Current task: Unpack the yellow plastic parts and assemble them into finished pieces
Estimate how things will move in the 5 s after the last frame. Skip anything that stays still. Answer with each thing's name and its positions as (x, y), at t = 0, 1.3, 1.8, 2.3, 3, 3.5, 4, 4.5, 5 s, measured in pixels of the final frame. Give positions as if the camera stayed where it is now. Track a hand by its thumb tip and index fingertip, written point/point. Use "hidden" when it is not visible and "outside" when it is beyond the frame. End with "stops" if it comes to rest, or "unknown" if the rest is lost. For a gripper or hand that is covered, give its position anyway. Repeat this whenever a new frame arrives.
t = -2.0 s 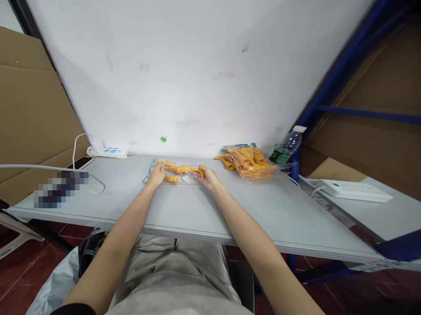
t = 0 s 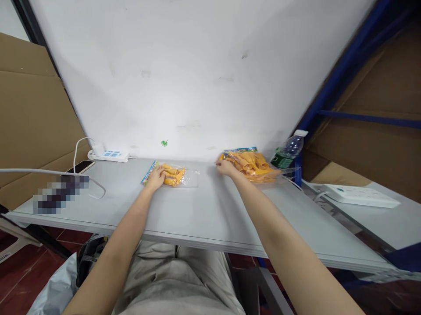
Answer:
clear plastic bag with colorful header: (170, 175) (170, 176) (171, 176) (173, 178) (172, 177) (173, 177) (174, 178) (172, 177) (175, 183)
yellow plastic part: (222, 163) (194, 179) (189, 178) hidden hidden hidden hidden hidden hidden
left hand: (163, 172)/(167, 170) (160, 169)/(163, 166) (160, 166)/(164, 166) (166, 168)/(165, 166) (159, 165)/(163, 167) (162, 167)/(161, 166) stops
right hand: (218, 166)/(213, 165) (196, 183)/(194, 181) (188, 180)/(185, 180) unknown

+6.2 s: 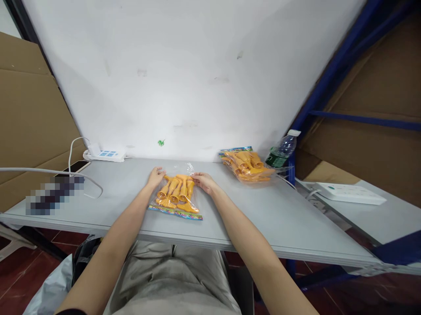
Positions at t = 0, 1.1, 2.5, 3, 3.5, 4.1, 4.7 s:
clear plastic bag with colorful header: (176, 192) (177, 197) (193, 166) (249, 157) stops
bunch of yellow plastic parts: (177, 192) (177, 196) (196, 166) (247, 157) stops
left hand: (165, 171)/(163, 169) (167, 177)/(166, 175) (154, 166)/(149, 157) (154, 171)/(152, 163) (155, 171)/(153, 164) (149, 170)/(145, 164) (99, 174)/(87, 169)
right hand: (189, 177)/(193, 175) (192, 179)/(193, 177) (202, 160)/(203, 159) (259, 153)/(259, 154) (253, 153)/(272, 149) (221, 160)/(220, 150) (201, 180)/(198, 176)

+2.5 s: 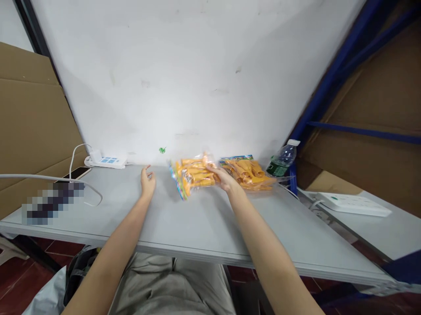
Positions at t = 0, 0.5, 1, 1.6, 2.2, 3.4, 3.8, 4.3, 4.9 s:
clear plastic bag with colorful header: (194, 174) (249, 165) stops
bunch of yellow plastic parts: (197, 173) (248, 165) stops
left hand: (154, 173)/(150, 164) (155, 178)/(152, 170) (156, 178)/(154, 171) (149, 177)/(146, 170) (100, 180)/(88, 175) (157, 188)/(159, 183) stops
right hand: (203, 168)/(204, 167) (259, 162)/(260, 162) (254, 162)/(272, 158) (222, 168)/(221, 158) (202, 187)/(198, 184) stops

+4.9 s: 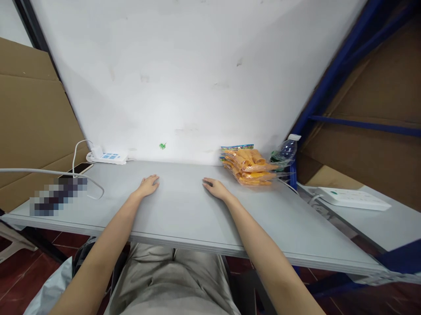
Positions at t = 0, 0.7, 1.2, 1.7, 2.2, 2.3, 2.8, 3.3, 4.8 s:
clear plastic bag with colorful header: (247, 160) (247, 160) (249, 158) (192, 167) (186, 172) (186, 173) (184, 172) (185, 171) (188, 158)
bunch of yellow plastic parts: (247, 160) (247, 160) (249, 158) (191, 167) (186, 172) (186, 173) (185, 171) (186, 171) (189, 161)
left hand: (158, 183)/(159, 178) (158, 183)/(160, 178) (158, 183)/(160, 178) (158, 183)/(160, 178) (158, 183)/(159, 178) (158, 183)/(159, 178) (160, 183)/(163, 174) (168, 173)/(172, 175) (177, 152)/(176, 153)
right hand: (203, 183)/(200, 179) (240, 156)/(227, 159) (241, 150)/(226, 157) (198, 154)/(189, 164) (207, 170)/(210, 166) (195, 171)/(199, 164) (178, 190)/(179, 174) (185, 185)/(180, 176) (202, 146)/(201, 152)

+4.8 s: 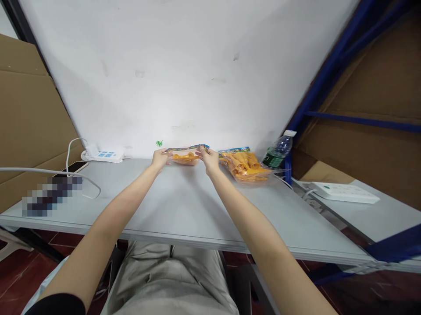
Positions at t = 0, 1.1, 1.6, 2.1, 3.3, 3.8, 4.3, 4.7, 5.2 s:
clear plastic bag with colorful header: (185, 156) (177, 167) (177, 174) (179, 171) (184, 176) (184, 179) (186, 177) (184, 181) (182, 176)
bunch of yellow plastic parts: (185, 158) (182, 168) stops
left hand: (174, 150)/(173, 151) (167, 163)/(163, 168) (160, 162)/(160, 169) (163, 163)/(163, 171) (171, 167)/(166, 176) (169, 166)/(168, 173) (170, 166)/(169, 171) (170, 169)/(168, 159) (165, 171)/(164, 155)
right hand: (198, 143)/(197, 149) (194, 160)/(191, 170) (195, 163)/(193, 168) (191, 164)/(193, 168) (199, 164)/(200, 165) unknown

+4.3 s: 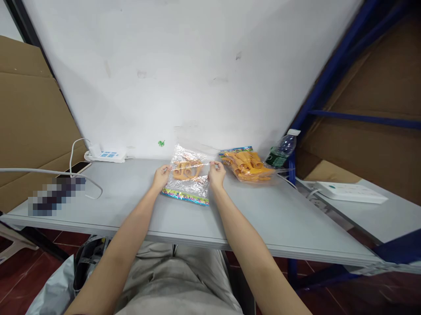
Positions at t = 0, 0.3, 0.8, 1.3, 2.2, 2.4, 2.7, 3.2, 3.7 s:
clear plastic bag with colorful header: (189, 177) (187, 181) (185, 175) (194, 166) (108, 151) (107, 161) (106, 164) (103, 165) (108, 157)
left hand: (172, 165)/(172, 170) (173, 169)/(171, 159) (168, 170)/(166, 154) (194, 188)/(206, 177) (109, 170)/(110, 162) (116, 173)/(108, 170) (124, 170)/(106, 170) (116, 173)/(122, 168) (115, 171)/(115, 167)
right hand: (210, 159)/(211, 163) (206, 161)/(206, 164) (201, 161)/(202, 166) (219, 158)/(215, 158) (186, 171)/(183, 172) (186, 173)/(183, 174) (186, 174)/(183, 176) (185, 177)/(182, 179) (182, 180)/(179, 180)

